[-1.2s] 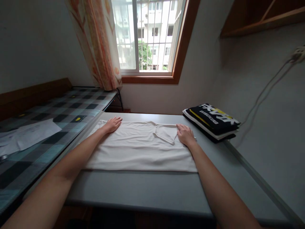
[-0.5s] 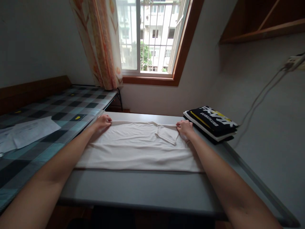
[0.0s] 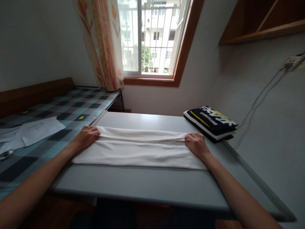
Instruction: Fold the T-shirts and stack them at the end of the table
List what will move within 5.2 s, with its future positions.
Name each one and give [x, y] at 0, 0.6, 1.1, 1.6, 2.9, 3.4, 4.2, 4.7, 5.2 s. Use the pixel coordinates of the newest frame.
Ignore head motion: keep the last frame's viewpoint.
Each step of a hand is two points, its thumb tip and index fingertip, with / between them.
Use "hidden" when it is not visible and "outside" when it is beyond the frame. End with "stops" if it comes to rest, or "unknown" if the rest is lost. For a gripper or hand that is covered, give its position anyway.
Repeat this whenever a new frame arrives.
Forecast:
left hand: [99, 135]/[100, 136] [96, 136]/[98, 135] [95, 136]/[98, 135] [93, 137]/[94, 138] [91, 136]/[90, 139] [95, 139]/[88, 145] [158, 150]/[163, 147] [161, 144]/[165, 143] [158, 146]/[163, 146]
right hand: [186, 139]/[185, 140] [176, 137]/[173, 136] [157, 139]/[154, 139] [155, 140]/[154, 142] [157, 141]/[155, 143] [156, 146]/[155, 145] [189, 137]/[192, 139] [191, 137]/[191, 132] [190, 139]/[191, 139]

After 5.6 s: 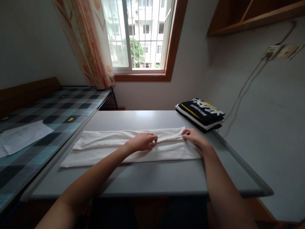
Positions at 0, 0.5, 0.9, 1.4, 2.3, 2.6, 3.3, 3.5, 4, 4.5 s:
left hand: [151, 145]/[155, 144] [107, 144]/[109, 145] [78, 145]/[83, 143] [77, 150]/[82, 149] [153, 145]/[153, 144] [153, 141]/[152, 143] [156, 142]/[156, 140] [158, 148]/[160, 139] [158, 150]/[159, 137] [120, 146]/[121, 135]
right hand: [184, 137]/[182, 136] [161, 139]/[159, 137] [149, 141]/[148, 143] [150, 143]/[149, 145] [185, 136]/[182, 136] [186, 137]/[183, 135] [185, 133]/[184, 135] [171, 131]/[170, 126] [174, 133]/[177, 127] [171, 143]/[170, 134]

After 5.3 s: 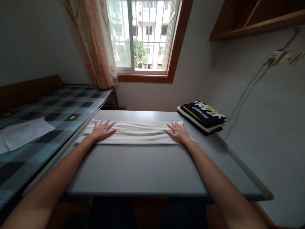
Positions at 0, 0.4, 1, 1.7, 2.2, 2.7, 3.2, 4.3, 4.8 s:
white T-shirt: [137, 132] [137, 132] [139, 132] [138, 132] [138, 132] [138, 132] [138, 133] [138, 133] [151, 133]
left hand: [116, 130]/[115, 123] [127, 130]/[126, 124] [143, 133]/[143, 128] [103, 127]/[97, 123] [94, 127]/[87, 127] [93, 128]/[87, 125] [91, 128]/[87, 125] [90, 128]/[90, 122] [137, 125]/[135, 120]
right hand: [166, 131]/[167, 125] [163, 132]/[162, 128] [157, 132]/[155, 128] [165, 128]/[169, 123] [184, 124]/[187, 127] [182, 127]/[185, 129] [182, 128]/[184, 128] stops

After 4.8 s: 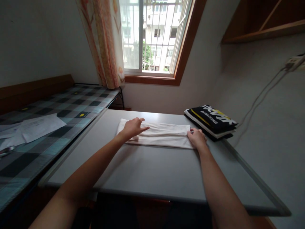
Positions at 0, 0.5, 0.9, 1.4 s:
left hand: [145, 126]/[142, 121] [132, 135]/[132, 131] [136, 139]/[137, 138] [134, 138]/[133, 139]
right hand: [189, 131]/[190, 130] [154, 129]/[153, 129] [135, 120]/[138, 121] [134, 120]/[135, 120]

